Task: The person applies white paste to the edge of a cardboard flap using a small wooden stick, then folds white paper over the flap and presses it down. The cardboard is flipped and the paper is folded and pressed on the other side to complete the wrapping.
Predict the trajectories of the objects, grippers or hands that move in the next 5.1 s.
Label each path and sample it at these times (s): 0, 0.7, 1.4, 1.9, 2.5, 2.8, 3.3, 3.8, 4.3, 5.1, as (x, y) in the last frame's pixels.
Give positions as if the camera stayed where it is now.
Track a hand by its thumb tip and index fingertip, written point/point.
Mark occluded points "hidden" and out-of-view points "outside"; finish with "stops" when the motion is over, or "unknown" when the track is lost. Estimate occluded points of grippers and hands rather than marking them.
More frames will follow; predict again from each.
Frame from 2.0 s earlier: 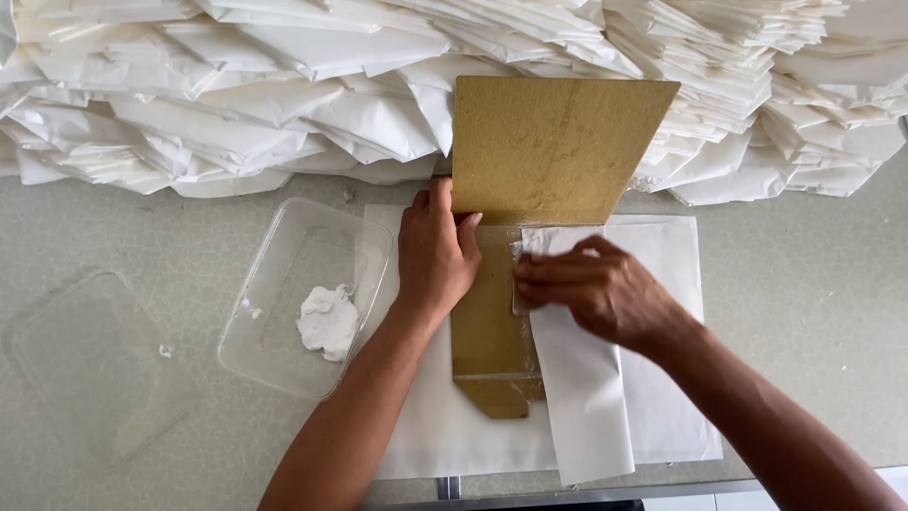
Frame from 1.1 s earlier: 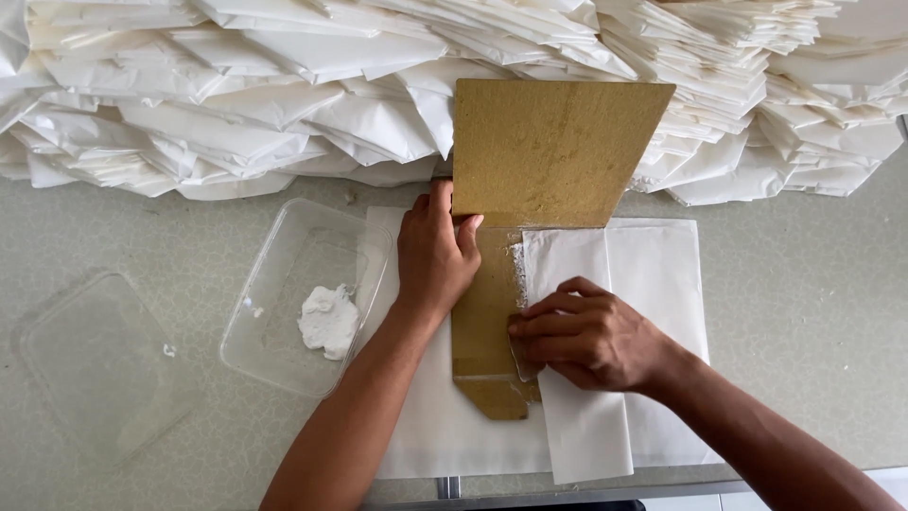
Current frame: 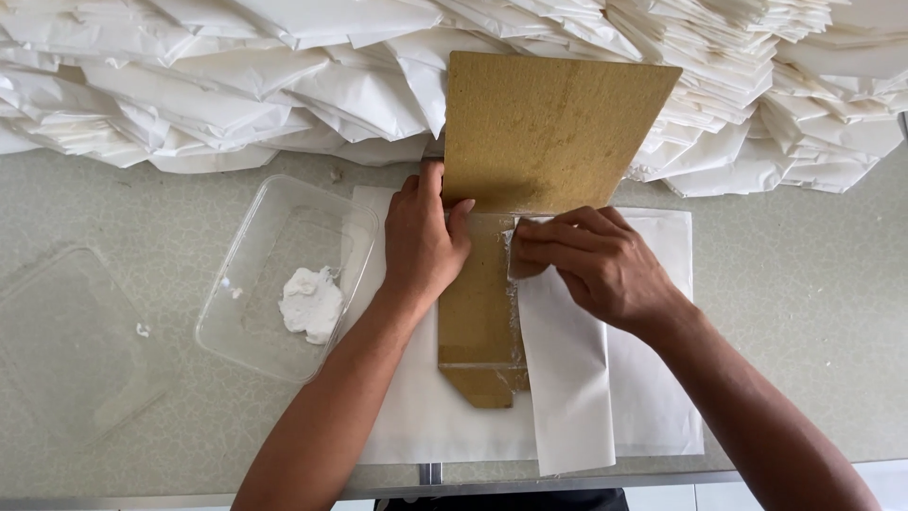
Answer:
small brown paste spreader: (522, 255) (516, 330) (371, 294) (285, 294) (518, 253) (529, 265) (516, 317) (530, 266) (531, 362) (537, 427)
right hand: (552, 248)/(530, 257) (545, 330)/(528, 344) (422, 275)/(383, 280) (301, 298)/(300, 319) (527, 277)/(540, 266) (567, 269)/(537, 273) (525, 325)/(519, 334) (547, 270)/(531, 283) (544, 362)/(534, 385) (523, 418)/(539, 449)

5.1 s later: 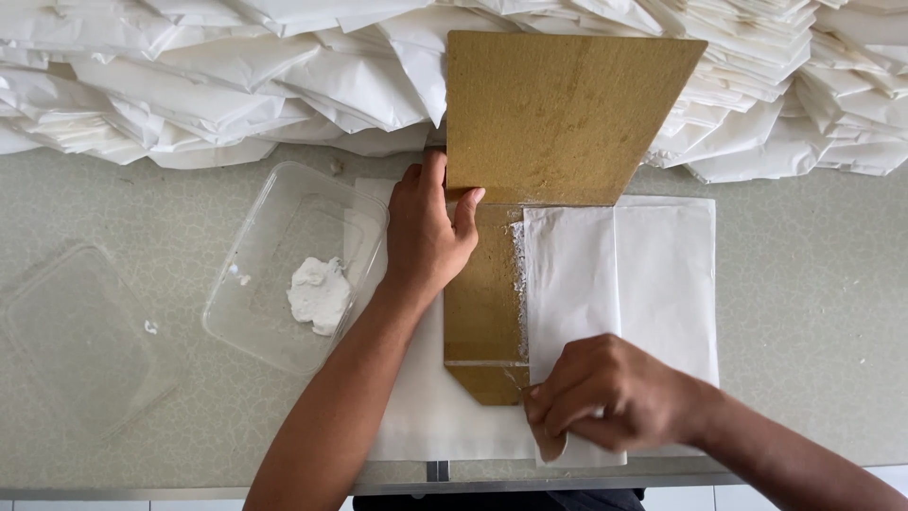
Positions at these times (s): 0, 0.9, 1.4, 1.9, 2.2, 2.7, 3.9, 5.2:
small brown paste spreader: (545, 430) (531, 349) (539, 459) (531, 382) (532, 428) (352, 296) (491, 200) (541, 319)
right hand: (530, 421)/(547, 453) (542, 358)/(535, 380) (538, 458)/(554, 494) (537, 397)/(524, 411) (534, 440)/(539, 464) (394, 277)/(352, 283) (518, 218)/(510, 205) (554, 317)/(545, 330)

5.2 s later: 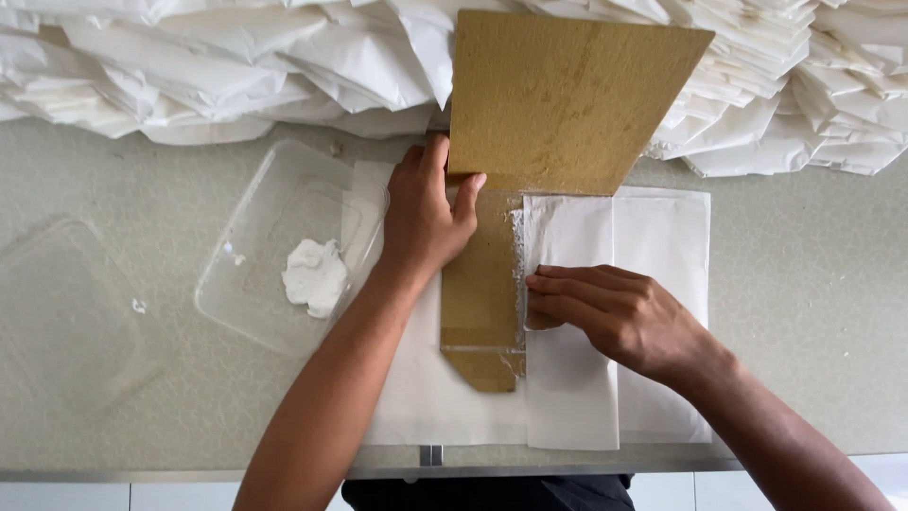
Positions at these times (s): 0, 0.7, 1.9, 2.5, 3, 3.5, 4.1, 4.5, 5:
small brown paste spreader: (538, 302) (527, 402) (536, 441) (521, 458) (277, 219) (315, 225) (323, 215) stops
left hand: (477, 176)/(453, 153) (472, 178)/(448, 155) (474, 176)/(449, 151) (475, 175)/(449, 152) (466, 169)/(444, 150) (450, 168)/(435, 160) (467, 177)/(452, 167) (469, 180)/(452, 172) (461, 176)/(448, 181)
right hand: (551, 300)/(541, 314) (531, 431)/(527, 419) (539, 434)/(549, 469) (520, 454)/(522, 483) (326, 212)/(280, 215) (322, 212)/(328, 227) (425, 238)/(443, 233) (654, 154)/(632, 206) (619, 164)/(621, 182)

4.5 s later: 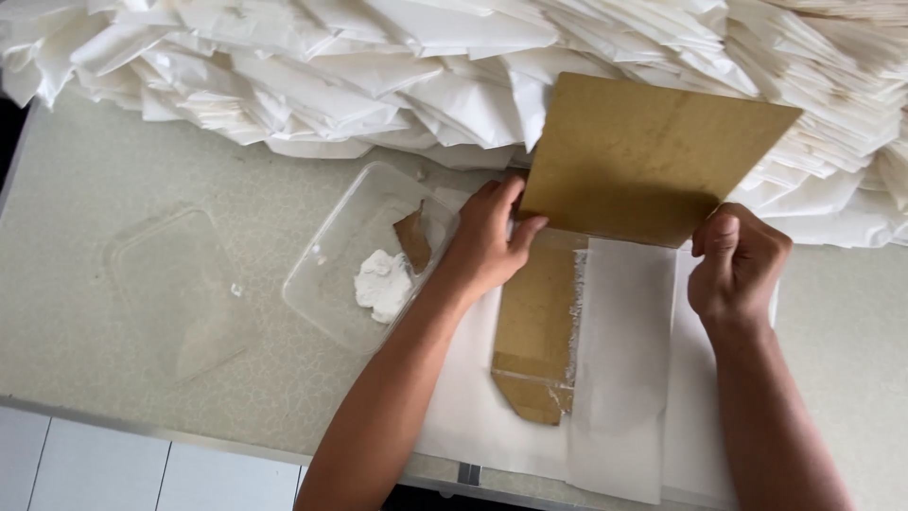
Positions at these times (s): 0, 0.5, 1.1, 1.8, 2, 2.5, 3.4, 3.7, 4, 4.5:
right hand: (730, 217)/(700, 263) (689, 221)/(689, 238) (633, 255)/(642, 245) (625, 258)/(633, 246) (624, 256)/(632, 249) (625, 252)/(635, 254) (665, 240)/(661, 240) (662, 246)/(677, 262) (683, 237)/(685, 257) (678, 238)/(682, 230)

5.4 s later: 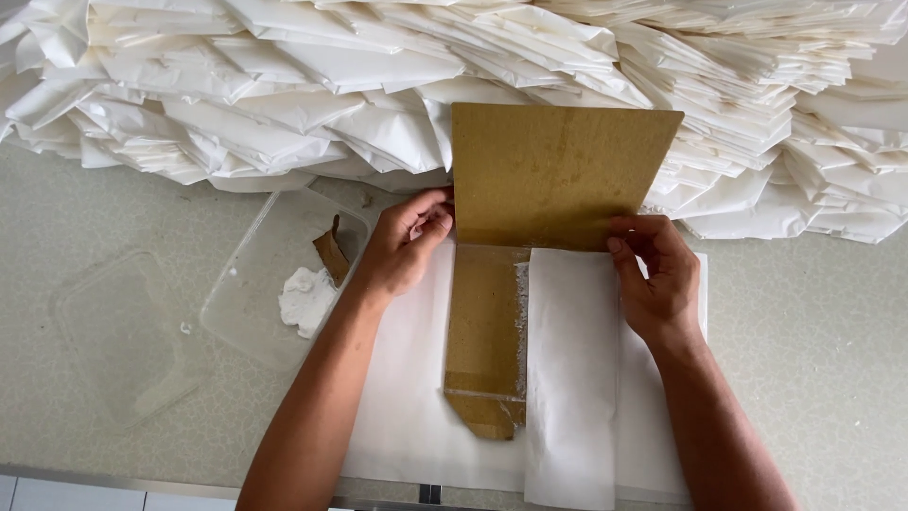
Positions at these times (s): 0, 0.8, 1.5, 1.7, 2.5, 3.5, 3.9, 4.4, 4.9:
gold folded cardboard template: (533, 237) (546, 238) (554, 220) (550, 215) (536, 239) stops
left hand: (446, 219)/(459, 212) (446, 266)/(439, 229) (446, 243)/(449, 241) (447, 234)/(442, 231) (442, 244)/(441, 228) (459, 240)/(454, 210) stops
right hand: (621, 241)/(616, 227) (634, 235)/(628, 230) (649, 226)/(644, 219) (645, 226)/(642, 218) (615, 240)/(610, 230) (604, 243)/(611, 238) (616, 240)/(622, 250) (609, 248)/(615, 261) (584, 270)/(609, 265)

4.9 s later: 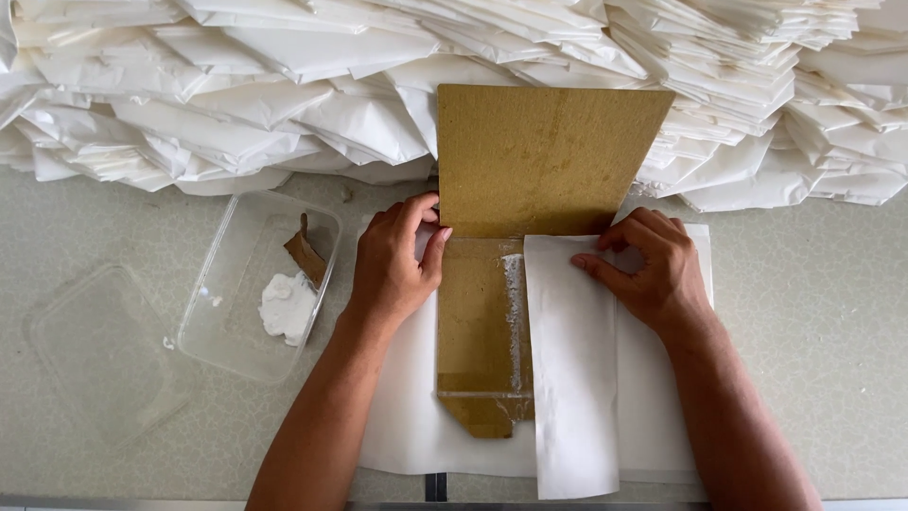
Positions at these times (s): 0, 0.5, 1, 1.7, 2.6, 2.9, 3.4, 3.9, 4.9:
left hand: (445, 232)/(438, 203) (445, 232)/(438, 203) (453, 231)/(435, 212) (456, 227)/(439, 214) (457, 235)/(444, 190) (463, 238)/(442, 184) (461, 238)/(442, 170) (444, 221)/(421, 164) (463, 238)/(441, 195)
right hand: (578, 254)/(604, 247) (576, 257)/(612, 245) (576, 258)/(609, 243) (573, 253)/(610, 240) (588, 231)/(612, 241) (588, 233)/(612, 241) (589, 232)/(615, 229) (614, 223)/(633, 203) (604, 229)/(632, 228)

